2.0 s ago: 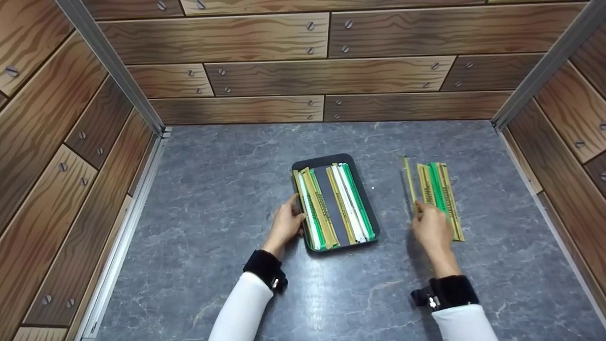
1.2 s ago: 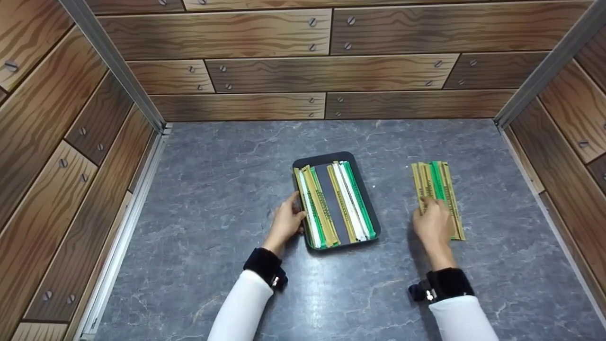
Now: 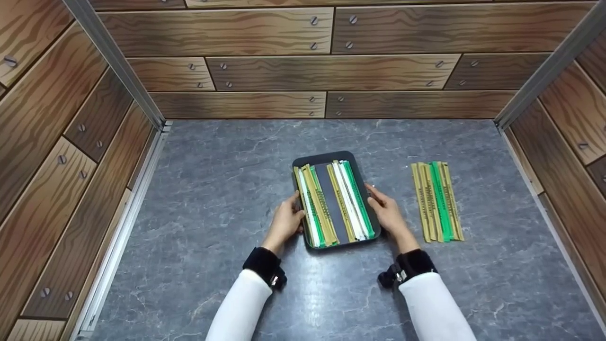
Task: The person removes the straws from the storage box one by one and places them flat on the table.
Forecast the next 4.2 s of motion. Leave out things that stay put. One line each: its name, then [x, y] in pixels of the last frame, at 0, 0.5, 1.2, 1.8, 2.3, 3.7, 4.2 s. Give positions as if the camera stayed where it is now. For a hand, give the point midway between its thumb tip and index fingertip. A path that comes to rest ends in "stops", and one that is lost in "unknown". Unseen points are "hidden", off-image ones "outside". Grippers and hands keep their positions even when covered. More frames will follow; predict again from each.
brown paper-wrapped straw: hidden hidden [313, 196] [313, 197] [307, 200] [218, 211] [218, 210]
left hand: [310, 204] [312, 204] [328, 220] [326, 220] [319, 213] [229, 220] [281, 206]

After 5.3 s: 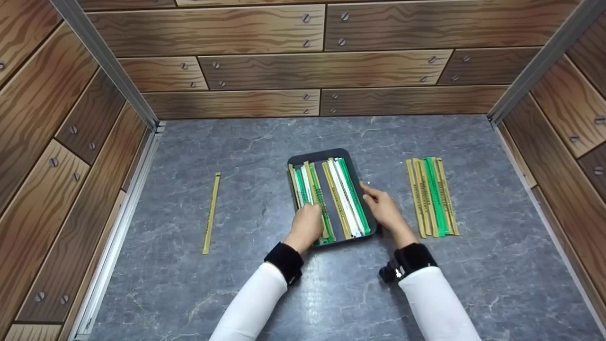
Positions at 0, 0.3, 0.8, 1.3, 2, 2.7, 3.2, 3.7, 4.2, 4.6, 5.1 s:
white paper-wrapped straw: [308, 193] [312, 193] [309, 193] [289, 194] [220, 203] [211, 202] [212, 211] stops
left hand: [325, 220] [325, 213] [318, 205] [300, 204] [233, 213] [235, 213] [306, 206] [329, 210] [324, 215] stops

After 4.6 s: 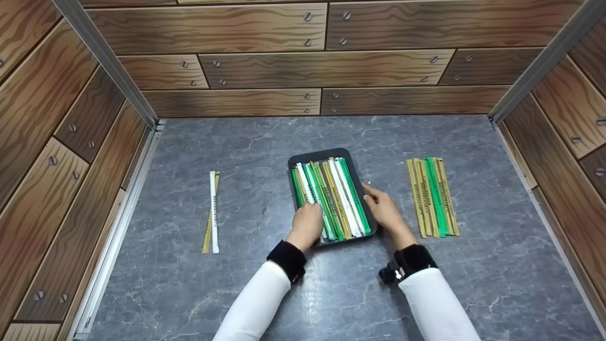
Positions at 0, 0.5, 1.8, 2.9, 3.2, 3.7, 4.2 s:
white paper-wrapped straw: [307, 194] [309, 195] [245, 199] [221, 201] [220, 208] stops
left hand: [325, 219] [326, 217] [258, 212] [231, 218] [262, 213] [322, 207] [329, 214]

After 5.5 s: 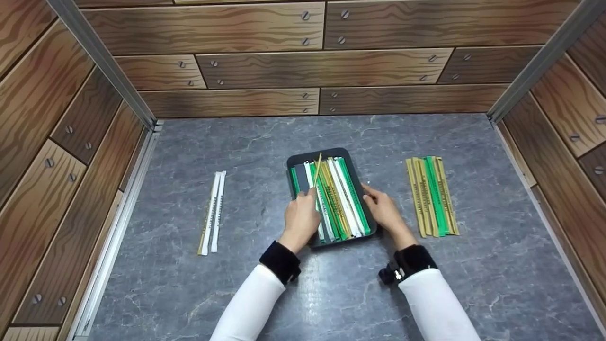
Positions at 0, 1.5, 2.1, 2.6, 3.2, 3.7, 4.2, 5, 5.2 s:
brown paper-wrapped straw: [314, 187] [223, 202] [223, 209] stops
left hand: [321, 202] [233, 219] [257, 210] [319, 209] [319, 213] stops

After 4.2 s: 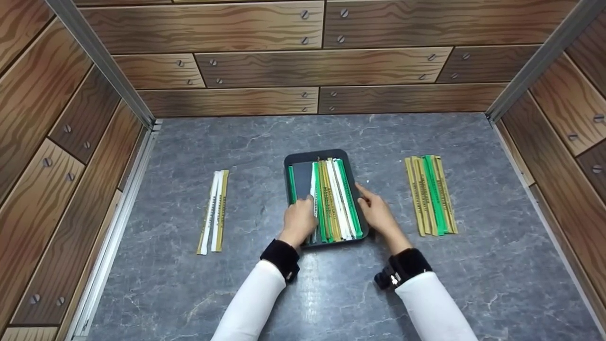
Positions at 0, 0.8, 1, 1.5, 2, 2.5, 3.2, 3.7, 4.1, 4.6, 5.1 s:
white paper-wrapped straw: [312, 192] [307, 193] [304, 195] [300, 193] [305, 190] [301, 193] [230, 203] stops
left hand: [320, 214] [320, 212] [319, 215] [317, 213] [316, 210] [308, 203] [240, 217] [235, 216] [269, 208] [321, 209] [321, 210]

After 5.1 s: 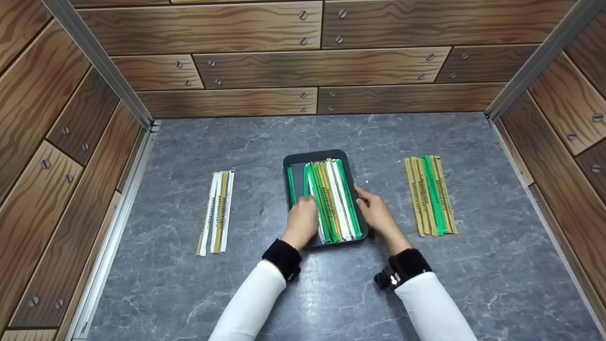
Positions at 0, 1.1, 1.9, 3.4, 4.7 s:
green paper-wrapped straw: [306, 191] [308, 191] [229, 209] [215, 214] [215, 214]
green paper-wrapped straw: [293, 193] [293, 193] [293, 193] [293, 193] [306, 196]
left hand: [320, 211] [311, 205] [236, 223] [326, 211] [317, 219]

